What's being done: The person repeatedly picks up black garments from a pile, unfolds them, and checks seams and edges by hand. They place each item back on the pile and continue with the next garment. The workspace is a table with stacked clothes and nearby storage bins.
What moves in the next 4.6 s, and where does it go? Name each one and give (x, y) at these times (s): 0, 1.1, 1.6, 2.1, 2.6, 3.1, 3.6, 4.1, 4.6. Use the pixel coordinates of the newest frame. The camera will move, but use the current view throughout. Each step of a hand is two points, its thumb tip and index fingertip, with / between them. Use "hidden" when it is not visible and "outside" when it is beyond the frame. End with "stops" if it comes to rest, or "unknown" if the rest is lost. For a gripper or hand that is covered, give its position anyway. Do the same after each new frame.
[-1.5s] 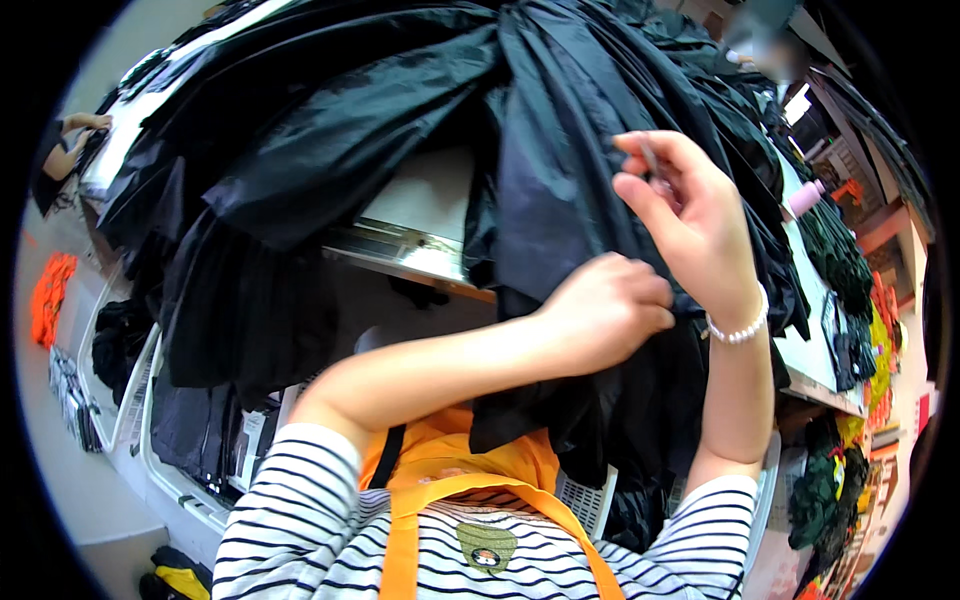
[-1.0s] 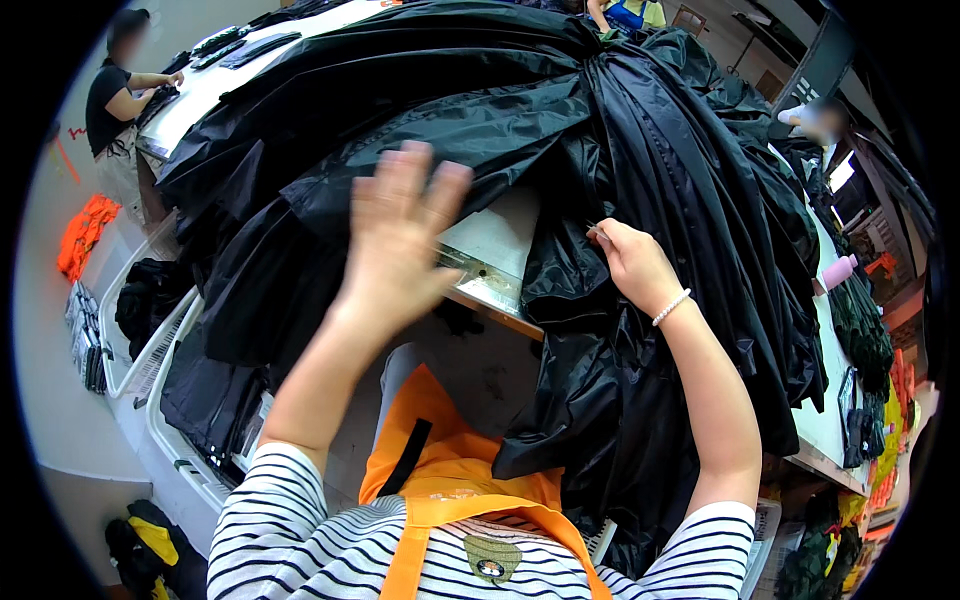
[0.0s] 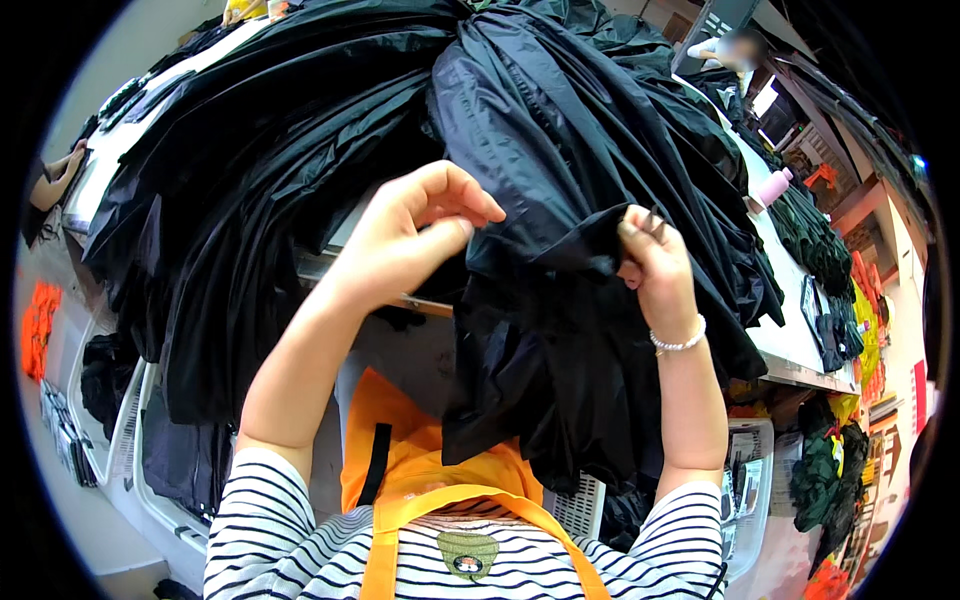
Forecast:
small thread snips: (650, 226) (619, 233) (620, 239) (601, 216) (581, 225) (614, 234) (599, 211) (563, 216) (562, 211)
black nylon garment: (525, 180) (503, 176) (497, 157) (498, 162) (493, 165) (493, 163) (490, 158) stops
left hand: (478, 232)/(487, 207) (484, 200)/(464, 210) (524, 222)/(493, 238) (541, 229)/(527, 232) (544, 229)/(535, 229) (544, 229)/(532, 234) (530, 229)/(530, 221) (532, 219)/(528, 215) (529, 220)/(527, 213)
right hand: (621, 223)/(622, 240) (582, 218)/(587, 206) (559, 232)/(561, 219) (579, 225)/(596, 182) (560, 236)/(572, 219) (549, 237)/(565, 214) (568, 195)/(575, 191) (557, 221)/(571, 214) (556, 218)/(567, 209)

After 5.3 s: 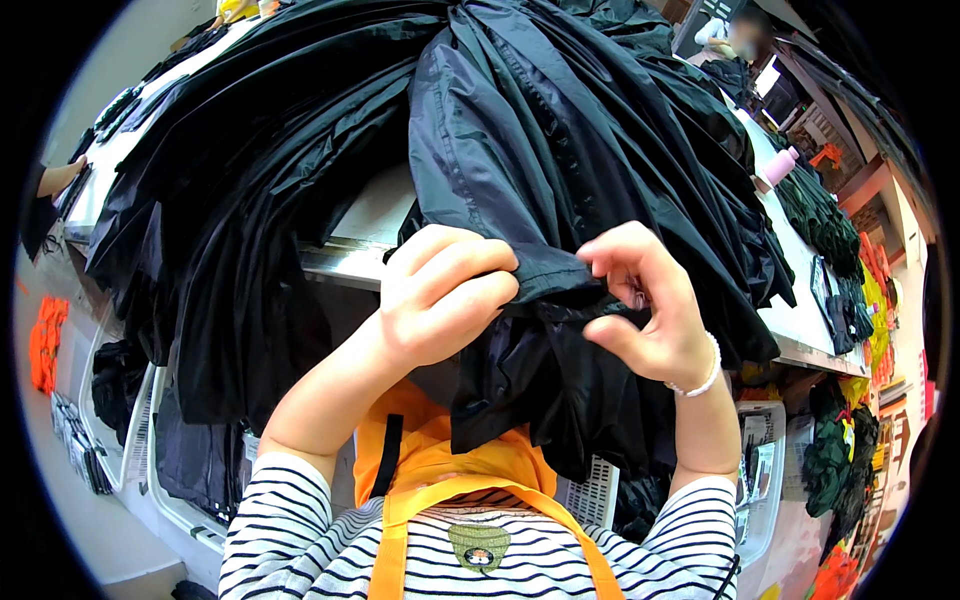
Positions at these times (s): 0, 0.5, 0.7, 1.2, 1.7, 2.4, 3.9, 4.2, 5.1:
small thread snips: (636, 291) (586, 274) (572, 277) (590, 246) (516, 244) hidden (563, 174) (494, 155) (555, 148)
black nylon garment: (495, 187) (490, 184) (487, 184) (496, 186) (517, 157) hidden hidden hidden hidden
black nylon garment: hidden hidden hidden hidden hidden (443, 201) (471, 171) (462, 155) (446, 184)
left hand: (496, 282)/(510, 280) (498, 288)/(488, 300) (499, 287)/(486, 298) (518, 325)/(521, 311) (485, 292)/(472, 288) (424, 122)/(447, 136) (417, 140)/(425, 134) (459, 188)/(460, 159) (372, 220)/(371, 200)
right hand: (587, 319)/(591, 267) (570, 283)/(578, 269) (558, 290)/(569, 272) (558, 267)/(562, 231) (525, 239)/(517, 233) (516, 186)/(501, 180) (532, 192)/(524, 184) (473, 175)/(475, 121) (533, 148)/(536, 143)

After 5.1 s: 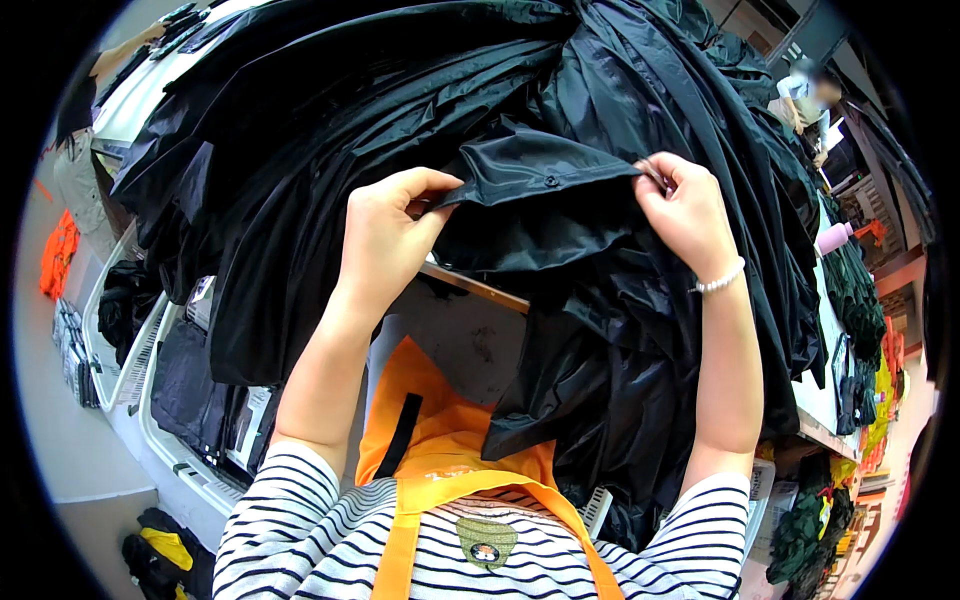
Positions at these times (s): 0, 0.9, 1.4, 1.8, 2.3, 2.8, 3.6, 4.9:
small thread snips: (658, 180) (611, 158) (625, 253) (623, 277) (587, 227) (575, 219) (493, 215) (585, 219)
black nylon garment: (543, 187) (542, 203) (556, 202) (569, 210) (563, 209) (553, 205) (544, 225) (567, 270)
black nylon garment: hidden hidden hidden hidden hidden hidden (378, 147) (543, 198)
left hand: (454, 206)/(457, 184) (507, 167)/(517, 178) (499, 242)/(505, 237) (555, 260)/(555, 236) (531, 227)/(529, 226) (540, 228)/(536, 226) (380, 206)/(389, 169) (520, 212)/(507, 217)
right hand: (638, 173)/(640, 168) (567, 165)/(559, 164) (624, 219)/(631, 221) (612, 236)/(628, 245) (584, 235)/(589, 219) (576, 221)/(591, 219) (503, 214)/(506, 208) (564, 232)/(566, 225)

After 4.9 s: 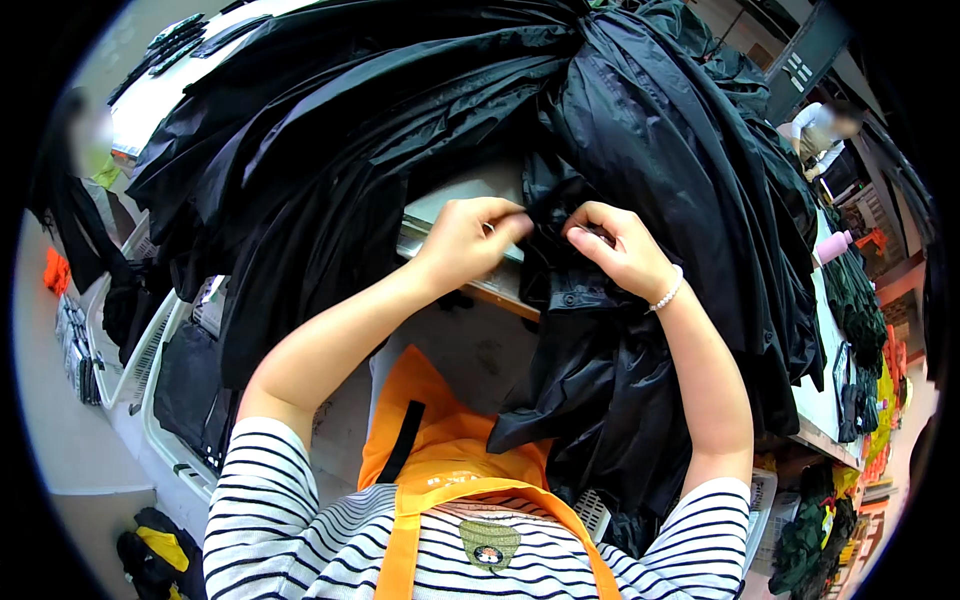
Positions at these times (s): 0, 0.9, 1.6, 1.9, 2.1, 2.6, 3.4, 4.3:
small thread snips: (591, 231) (648, 185) (662, 183) (659, 179) (660, 175) (630, 187) (632, 182) (495, 189)
black nylon garment: (552, 210) (543, 191) (531, 188) (524, 183) (523, 178) (561, 168) (556, 178) (560, 270)
left hand: (530, 223)/(517, 228) (485, 136)/(485, 146) (473, 246)/(439, 161) (447, 221)/(441, 179) (454, 214)/(443, 164) (569, 123)/(565, 127) (548, 142)/(544, 141) (574, 337)/(582, 279)
right hand: (571, 242)/(573, 236) (625, 173)/(619, 183) (625, 175)/(615, 170) (626, 172)/(617, 169) (625, 171)/(615, 170) (577, 187)/(601, 191) (601, 173)/(592, 178) (503, 195)/(500, 192)

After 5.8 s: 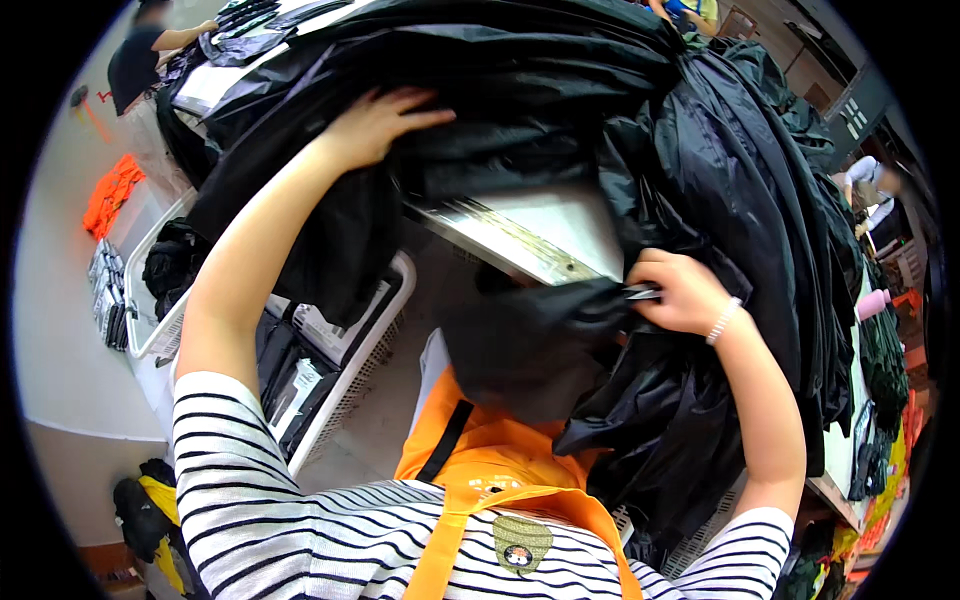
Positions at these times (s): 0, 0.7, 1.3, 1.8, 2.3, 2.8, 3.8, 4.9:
small thread snips: (643, 292) (738, 281) (775, 507) (756, 494) (767, 509) (718, 553) hidden hidden
black nylon garment: (540, 337) (613, 273) (738, 463) (741, 452) (728, 457) (728, 480) (645, 375) hidden
tied bundle of black garments: (638, 112) (668, 136) (668, 136) (668, 136) (668, 136) (668, 136) (668, 136) (700, 106)
left hand: (382, 134)/(449, 112) (584, 286)/(614, 241) (752, 404)/(773, 384) (735, 474)/(753, 442) (712, 428)/(734, 397) (710, 475)/(744, 463) (650, 485)/(684, 463) (542, 179)/(555, 159)
right hand: (647, 300)/(647, 289) (712, 269)/(715, 289) (744, 507)/(781, 442) (739, 478)/(752, 456) (764, 479)/(764, 471) (727, 513)/(742, 510) (710, 417)/(760, 373) (740, 202)/(745, 177)

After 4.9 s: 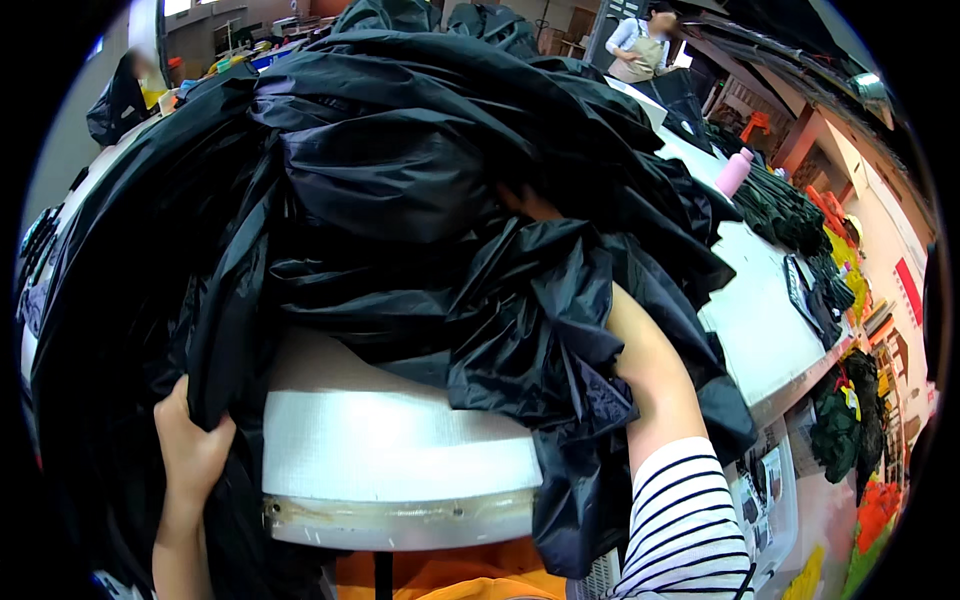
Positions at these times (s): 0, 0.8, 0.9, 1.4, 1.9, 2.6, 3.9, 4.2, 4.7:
small thread snips: hidden hidden hidden (367, 357) hidden hidden (333, 352) (387, 335) (503, 301)
black nylon garment: hidden hidden hidden hidden (277, 384) (277, 384) (270, 343) (335, 342) (345, 352)
tied bundle of black garments: (330, 157) (300, 200) (297, 209) (248, 240) (278, 213) (307, 140) (239, 220) (278, 203) (286, 216)
left hand: (215, 412)/(215, 376) (244, 350)/(245, 318) (232, 337)/(232, 302) (322, 488)/(288, 443) (138, 382)/(141, 343) (191, 273)/(184, 236) (259, 461)/(257, 423) (211, 409)/(209, 388) (307, 378)/(310, 342)
right hand: (509, 200)/(498, 167) (641, 228)/(597, 195) (649, 246)/(606, 214) (383, 348)/(354, 337) (449, 300)/(438, 292) (419, 172)/(443, 201) (334, 364)/(333, 346) (462, 312)/(459, 304) (475, 307)/(494, 322)

